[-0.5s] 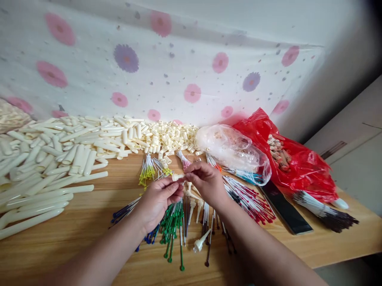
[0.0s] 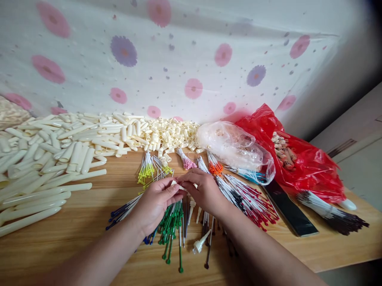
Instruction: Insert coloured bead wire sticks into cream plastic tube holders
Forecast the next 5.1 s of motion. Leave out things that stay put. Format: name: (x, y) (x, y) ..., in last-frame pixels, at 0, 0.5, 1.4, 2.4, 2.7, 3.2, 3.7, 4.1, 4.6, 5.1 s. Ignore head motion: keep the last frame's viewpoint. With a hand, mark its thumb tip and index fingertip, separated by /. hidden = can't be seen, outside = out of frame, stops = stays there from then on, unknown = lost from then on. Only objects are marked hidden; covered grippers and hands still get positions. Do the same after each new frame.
small cream slotted cap: (174, 184) (181, 186) (181, 184) (181, 185) (182, 185) (182, 184) (181, 185) (184, 186) (192, 178) (199, 169)
left hand: (183, 185)/(185, 183) (185, 189)/(183, 188) (186, 191)/(176, 203) (185, 192)/(173, 201) (184, 192)/(173, 201) (185, 188)/(174, 201) (183, 190)/(171, 202) (182, 188)/(181, 186) (157, 165)/(160, 167) (150, 163)/(154, 165)
right hand: (182, 183)/(175, 183) (187, 184)/(188, 184) (184, 187)/(191, 196) (185, 185)/(190, 193) (184, 185)/(188, 192) (183, 187)/(187, 193) (184, 186)/(188, 194) (191, 183)/(190, 186) (184, 161)/(177, 161) (167, 155)/(167, 153)

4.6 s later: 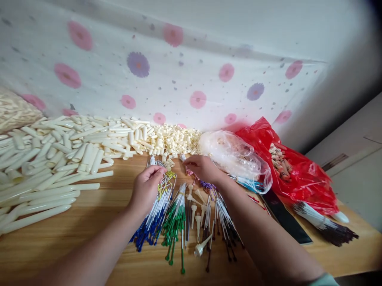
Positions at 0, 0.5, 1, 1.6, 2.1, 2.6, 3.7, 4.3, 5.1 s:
small cream slotted cap: (196, 183) (202, 175) (208, 170) (209, 170) (201, 175) (199, 181) (196, 182) stops
cream plastic tube holder: hidden hidden hidden (134, 182) (179, 181) (179, 186) stops
right hand: (188, 167)/(182, 167) (171, 160)/(171, 158) (210, 173)/(206, 164) (211, 173)/(212, 169) (202, 180)/(201, 172) (200, 184)/(202, 184) (201, 177)/(203, 189) (199, 179)/(199, 183) (199, 176)/(200, 185)

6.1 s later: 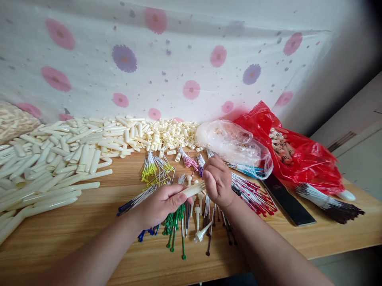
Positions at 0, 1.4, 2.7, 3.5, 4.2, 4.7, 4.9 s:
small cream slotted cap: (201, 186) (190, 178) (195, 194) (142, 146) (139, 146) (148, 147) (158, 152)
cream plastic tube holder: (190, 191) (179, 184) (186, 196) (139, 157) (137, 155) (145, 158) (154, 163)
left hand: (188, 196)/(192, 205) (184, 188)/(177, 195) (187, 198)/(182, 208) (150, 159)/(149, 160) (144, 157)/(143, 160) (155, 162)/(153, 165) (165, 167)/(162, 168)
right hand: (205, 171)/(207, 184) (192, 163)/(199, 178) (196, 183)/(204, 191) (168, 155)/(169, 159) (158, 184)/(162, 178) (165, 173)/(169, 175) (166, 176)/(170, 180)

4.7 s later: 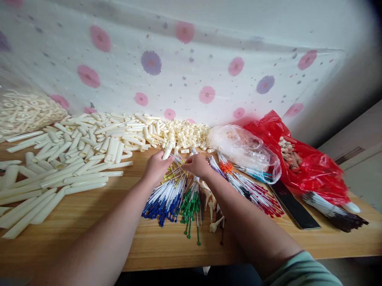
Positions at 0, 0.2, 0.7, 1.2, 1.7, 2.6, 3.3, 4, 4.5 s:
small cream slotted cap: (171, 143) (180, 148) (178, 146) (180, 148) (182, 149) (203, 186) (206, 184) (207, 176) (207, 171)
cream plastic tube holder: (167, 153) (177, 157) (177, 164) (180, 167) (184, 169) (197, 183) (199, 181) (197, 174) (196, 170)
yellow bead wire stick: (181, 166) (185, 169) (191, 169) (196, 171) (199, 168) (232, 182) (223, 179) (214, 174) hidden
left hand: (176, 157)/(173, 160) (187, 162)/(182, 163) (189, 162)/(187, 164) (192, 163)/(190, 164) (195, 166)/(193, 168) (207, 187)/(206, 188) (206, 189)/(207, 182) (197, 178)/(201, 169) (195, 174)/(199, 167)
right hand: (183, 168)/(185, 170) (187, 171)/(189, 175) (205, 174)/(200, 169) (201, 183)/(201, 177) (212, 179)/(212, 174) (237, 189)/(235, 187) (226, 184)/(223, 183) (217, 174)/(216, 175) (212, 170)/(211, 173)

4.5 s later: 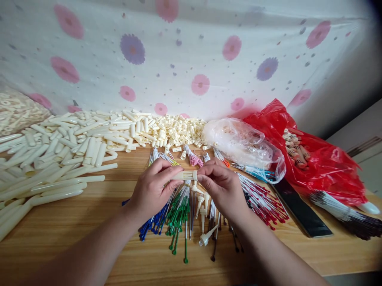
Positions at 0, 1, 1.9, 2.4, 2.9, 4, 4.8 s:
small cream slotted cap: (192, 176) (155, 143) (154, 150) (144, 140) (131, 137) (130, 142) (146, 153)
cream plastic tube holder: (179, 176) (149, 154) (148, 156) (138, 149) (129, 147) (142, 160) (157, 171)
yellow bead wire stick: hidden hidden hidden hidden (183, 165) (171, 171) (169, 164)
left hand: (179, 179)/(184, 170) (158, 155)/(155, 157) (155, 156)/(155, 159) (144, 152)/(143, 155) (136, 148)/(136, 150) (160, 155)/(158, 155) (173, 169)/(172, 169)
right hand: (197, 175)/(196, 178) (192, 168)/(189, 169) (178, 160)/(182, 156) (182, 162)/(185, 158) (185, 161)/(188, 161) (177, 187)/(179, 188) (178, 178)/(180, 181)

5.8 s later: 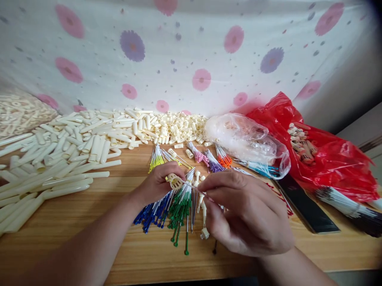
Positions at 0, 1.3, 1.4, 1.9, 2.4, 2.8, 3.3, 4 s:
small cream slotted cap: (175, 182) (185, 167) (186, 167) (187, 166) (186, 166) (184, 164) (160, 147) (167, 150)
cream plastic tube holder: (170, 178) (173, 166) (173, 166) (174, 167) (173, 166) (172, 165) (154, 155) (160, 157)
yellow bead wire stick: (192, 187) (189, 167) (188, 166) hidden hidden hidden hidden hidden
left hand: (187, 181)/(183, 185) (180, 171)/(178, 166) (179, 170)/(177, 165) (179, 170)/(175, 164) (179, 170)/(174, 166) (178, 168)/(175, 167) (165, 155)/(162, 158) (168, 159)/(168, 160)
right hand: (210, 199)/(205, 207) (192, 168)/(188, 170) (190, 167)/(188, 169) (190, 165)/(191, 170) (191, 164)/(190, 169) (193, 164)/(189, 162) (213, 157)/(210, 158) (218, 160)/(217, 162)

